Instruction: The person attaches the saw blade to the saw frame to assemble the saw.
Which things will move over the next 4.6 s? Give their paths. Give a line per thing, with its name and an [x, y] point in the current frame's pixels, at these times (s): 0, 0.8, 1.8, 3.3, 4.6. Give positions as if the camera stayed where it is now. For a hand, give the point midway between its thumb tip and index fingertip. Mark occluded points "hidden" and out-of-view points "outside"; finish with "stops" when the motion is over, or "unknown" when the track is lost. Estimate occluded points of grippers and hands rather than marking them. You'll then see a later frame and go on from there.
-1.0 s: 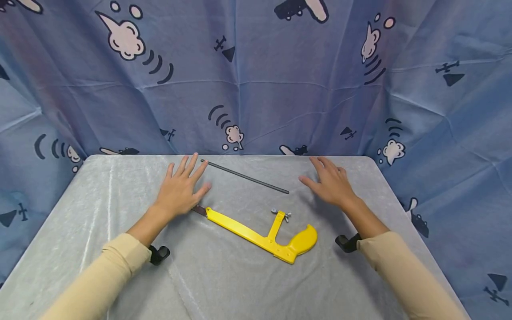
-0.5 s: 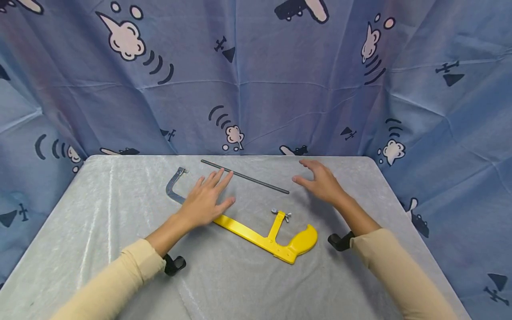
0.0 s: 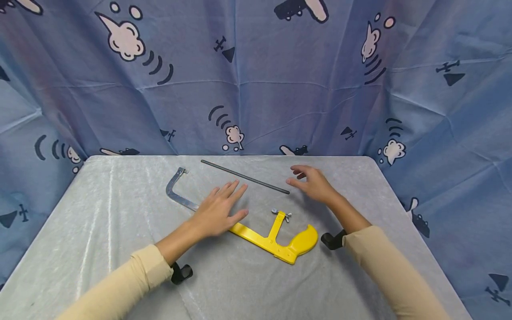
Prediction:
left hand: [256, 197] [267, 209] [277, 216] [284, 222] [286, 220]
right hand: [297, 174] [288, 180] [285, 185] [284, 187] [282, 189]

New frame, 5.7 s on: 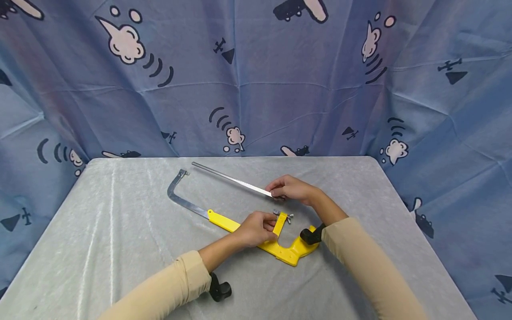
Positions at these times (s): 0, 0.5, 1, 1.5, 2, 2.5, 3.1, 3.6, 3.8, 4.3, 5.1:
thin metal saw blade: [238, 181] [232, 184] [229, 186] [229, 187] [229, 188] stops
right hand: [276, 193] [272, 195] [271, 197] [271, 197] [271, 198] [271, 200] stops

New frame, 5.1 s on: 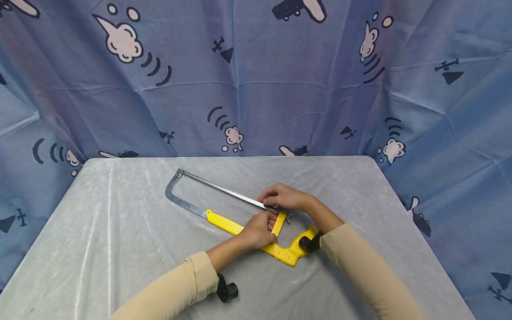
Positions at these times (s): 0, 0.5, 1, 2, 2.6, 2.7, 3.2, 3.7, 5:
right hand: [270, 203] [275, 201] [293, 209] [299, 215] [299, 221] [298, 223] [296, 225] [295, 224] [295, 219]

